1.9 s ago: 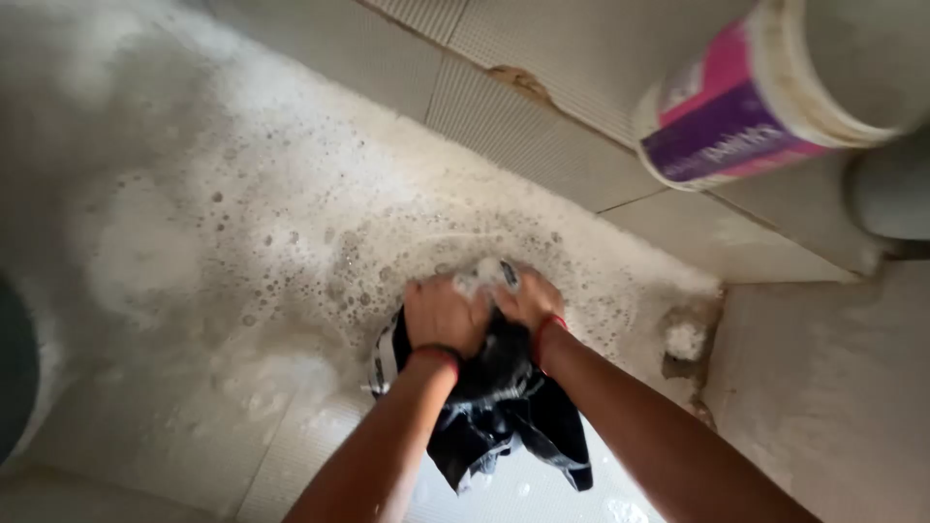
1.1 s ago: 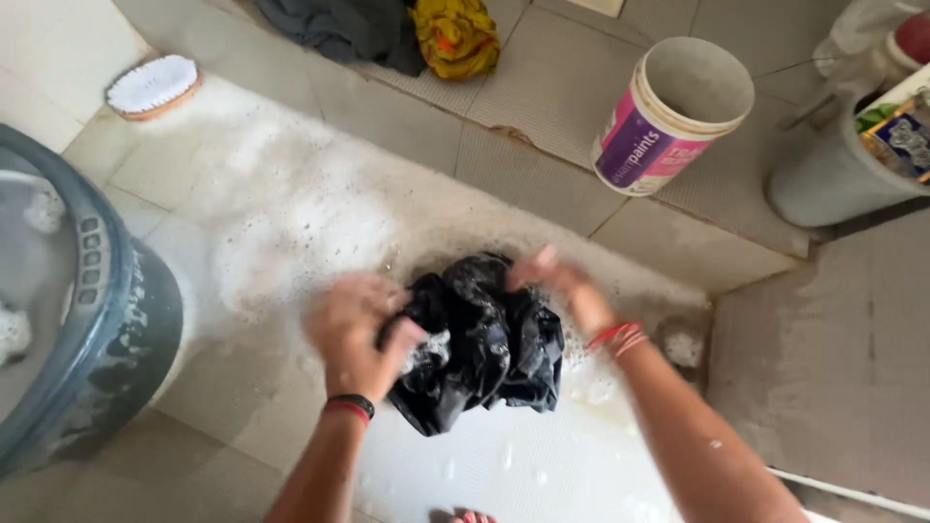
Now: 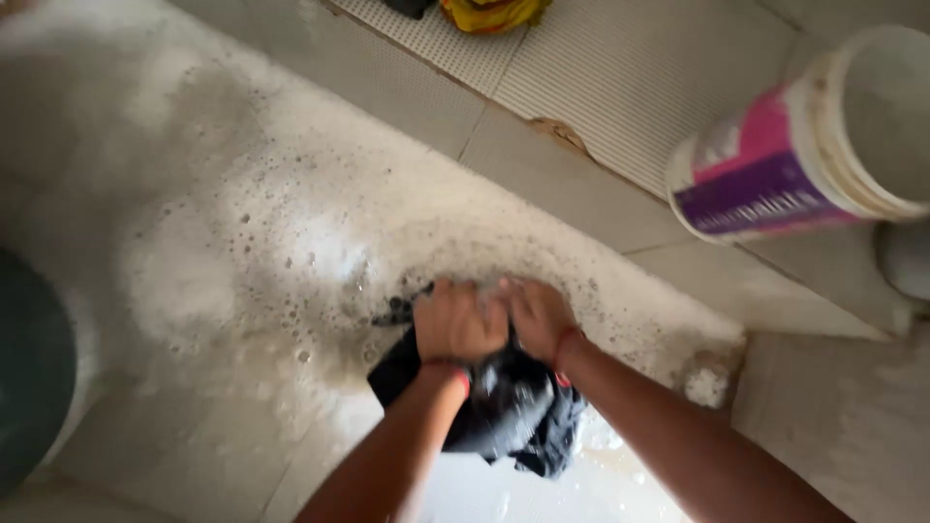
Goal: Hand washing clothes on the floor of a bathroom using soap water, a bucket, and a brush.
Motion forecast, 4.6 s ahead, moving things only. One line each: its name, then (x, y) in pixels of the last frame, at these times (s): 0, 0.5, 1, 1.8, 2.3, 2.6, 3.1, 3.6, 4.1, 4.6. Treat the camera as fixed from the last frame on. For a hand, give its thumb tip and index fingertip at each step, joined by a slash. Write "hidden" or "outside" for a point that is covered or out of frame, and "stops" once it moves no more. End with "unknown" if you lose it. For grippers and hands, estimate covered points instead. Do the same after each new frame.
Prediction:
black garment: (491, 385) (509, 388) (498, 377) (496, 388) (505, 416) (376, 450) (426, 408) (428, 395) (432, 385) (432, 385)
pink and purple paint bucket: (799, 145) (799, 145) (799, 145) (799, 145) (799, 145) (799, 145) (799, 145) (799, 145) (799, 145) (747, 239)
left hand: (494, 300)/(477, 300) (466, 418)/(457, 386) (537, 313)/(502, 286) (510, 311)/(482, 307) (525, 406)/(498, 392) (263, 514)/outside (390, 431)/(319, 398) (431, 463)/(410, 425) (665, 314)/(694, 286) (635, 288)/(645, 254)
right hand: (509, 290)/(501, 285) (526, 445)/(531, 417) (553, 293)/(528, 278) (514, 299)/(518, 305) (553, 347)/(575, 339) (596, 443)/(590, 444) (455, 519)/(481, 385) (500, 436)/(478, 376) (765, 296)/(807, 252) (768, 344)/(787, 346)

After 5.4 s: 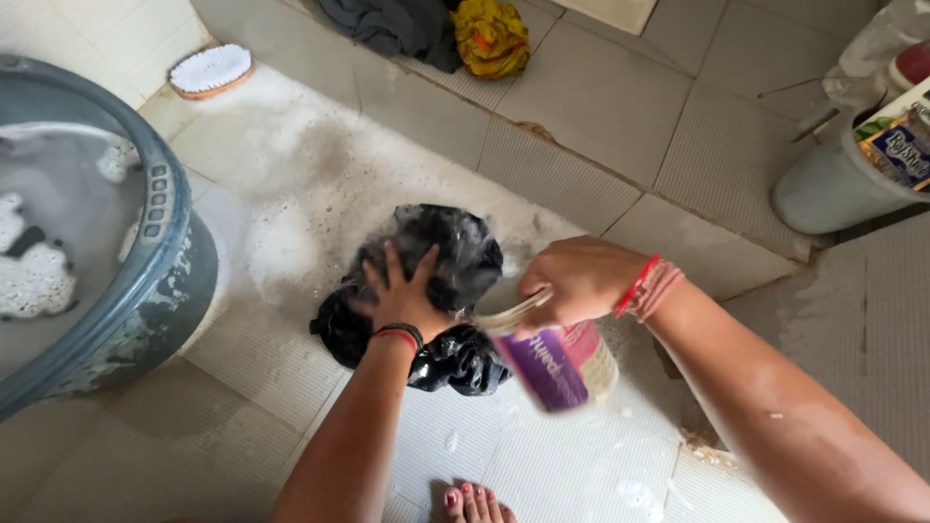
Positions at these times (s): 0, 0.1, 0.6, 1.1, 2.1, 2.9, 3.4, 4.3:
black garment: (421, 298) (424, 305) (413, 321) stops
pink and purple paint bucket: (549, 349) (547, 325) (570, 330) (488, 329) (32, 397) (245, 192) (463, 398) (518, 325)
left hand: (466, 306)/(450, 274) (453, 321)/(428, 273) (477, 282)/(461, 228) (410, 252)/(465, 268) (61, 379)/(2, 405) (276, 253)/(258, 231) (516, 391)/(509, 369) (522, 382)/(515, 328)
right hand: (521, 338)/(533, 318) (534, 331)/(540, 304) (561, 327)/(584, 310) (471, 250)/(454, 278) (77, 393)/(55, 356) (302, 124)/(295, 144) (449, 248)/(460, 275) (547, 288)/(517, 263)

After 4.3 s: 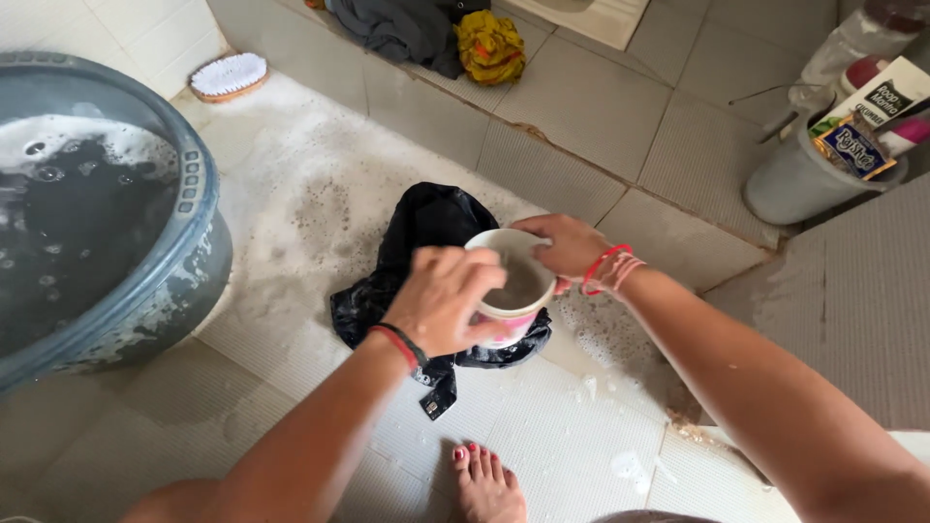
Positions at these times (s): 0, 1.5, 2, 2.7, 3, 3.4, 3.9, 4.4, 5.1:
black garment: (429, 276) (469, 293) (471, 272) (472, 281) (472, 281) (472, 281) (463, 272) (464, 255) (455, 272)
pink and purple paint bucket: (504, 288) (528, 213) (562, 177) (531, 145) (547, 168) (615, 106) (649, 116) stops
left hand: (504, 333)/(499, 280) (428, 259)/(432, 247) (511, 247)/(505, 241) (506, 230)/(504, 218) (512, 217)/(505, 212) (579, 132)/(578, 118) (418, 253)/(368, 228) (401, 180)/(392, 159) (318, 225)/(307, 218)
right hand: (532, 254)/(505, 233) (551, 200)/(521, 163) (549, 168)/(523, 146) (494, 194)/(469, 177) (576, 158)/(556, 112) (637, 101)/(663, 83) (488, 305)/(529, 245) (541, 240)/(541, 213) (560, 252)/(568, 241)

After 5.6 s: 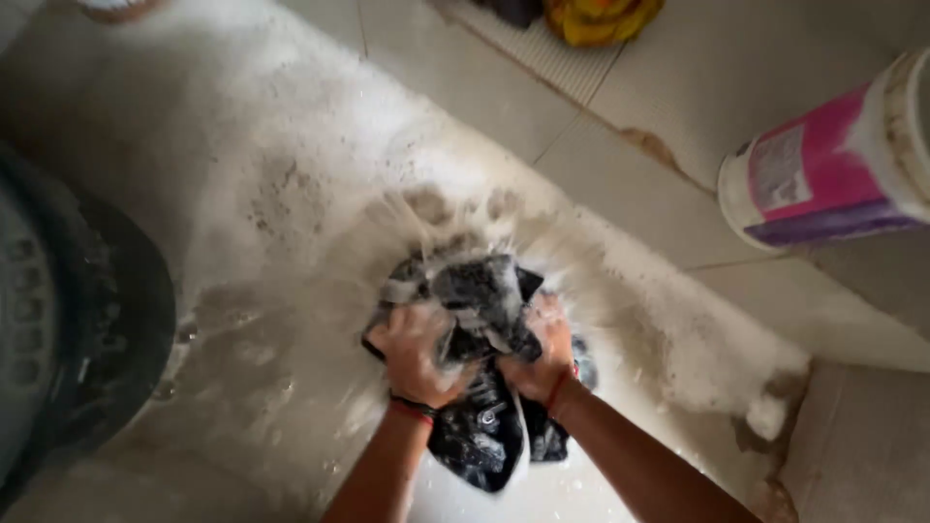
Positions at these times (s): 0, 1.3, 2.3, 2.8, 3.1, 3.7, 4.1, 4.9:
black garment: (480, 356) (498, 375) (497, 402) (506, 416) (513, 394) (513, 394) (532, 395) (506, 417)
left hand: (501, 358)/(453, 301) (502, 415)/(466, 361) (472, 349)/(467, 350) (498, 392)/(474, 351) (475, 358)/(462, 311) (479, 365)/(454, 332) (511, 404)/(484, 390) (518, 414)/(505, 380)
right hand: (504, 357)/(500, 325) (511, 393)/(534, 324) (601, 324)/(577, 309) (514, 399)/(533, 365) (551, 354)/(532, 316) (577, 374)/(563, 338) (541, 415)/(566, 336) (516, 427)/(551, 372)

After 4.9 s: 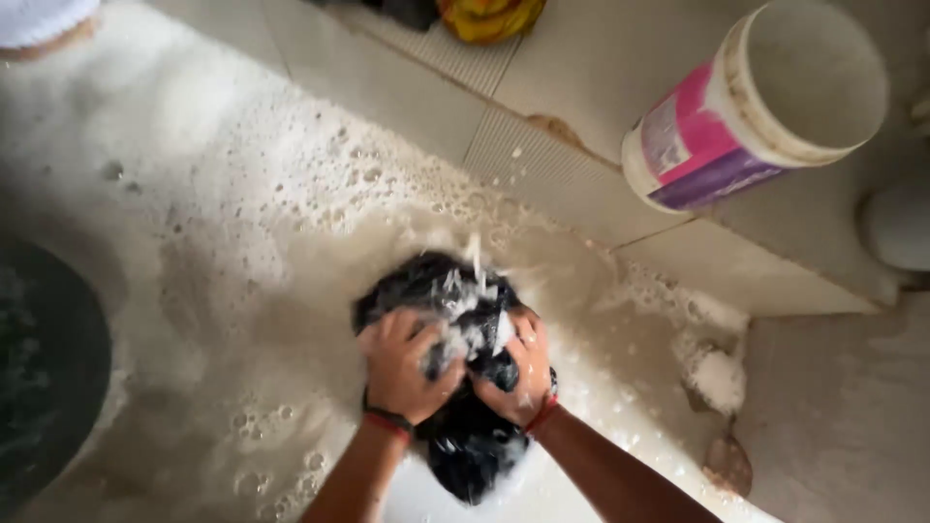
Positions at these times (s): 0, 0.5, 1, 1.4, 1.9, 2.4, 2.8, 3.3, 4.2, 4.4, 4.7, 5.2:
black garment: (458, 360) (484, 317) (472, 336) (461, 300) (468, 333) (471, 334) (471, 330) (476, 354) (464, 323) (459, 330) (440, 335) (431, 354)
left hand: (468, 354)/(452, 324) (461, 289)/(451, 253) (439, 303)/(424, 274) (480, 325)/(460, 294) (448, 266)/(414, 237) (473, 304)/(457, 292) (497, 282)/(451, 261) (486, 309)/(479, 296) (301, 275)/(323, 268) (425, 244)/(401, 252) (468, 365)/(450, 327) (432, 270)/(424, 277)
right hand: (469, 368)/(497, 312) (516, 289)/(510, 244) (550, 271)/(537, 239) (469, 347)/(481, 302) (506, 268)/(514, 236) (483, 325)/(486, 304) (485, 294)/(490, 270) (496, 291)/(493, 282) (606, 286)/(597, 279) (528, 251)/(523, 256) (468, 346)/(468, 313) (429, 248)/(445, 254)

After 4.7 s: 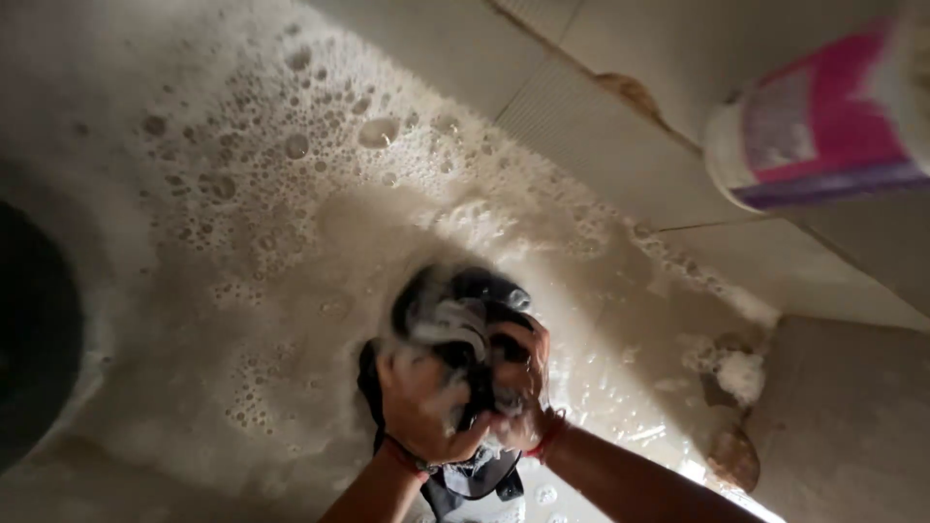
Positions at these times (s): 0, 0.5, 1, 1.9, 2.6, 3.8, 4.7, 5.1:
black garment: (458, 370) (445, 383) (460, 492) (465, 400) (436, 465) (451, 376) (459, 413) (461, 399)
left hand: (490, 410)/(471, 365) (450, 294)/(439, 297) (439, 376)/(418, 356) (467, 341)/(438, 333) (323, 412)/(328, 382) (457, 323)/(425, 311) (486, 377)/(458, 344) (469, 310)/(447, 296)
right hand: (491, 391)/(491, 348) (448, 270)/(462, 271) outside/(479, 500) (467, 310)/(481, 320) (489, 414)/(513, 365) (464, 308)/(476, 297) (485, 381)/(494, 348) (477, 292)/(480, 279)

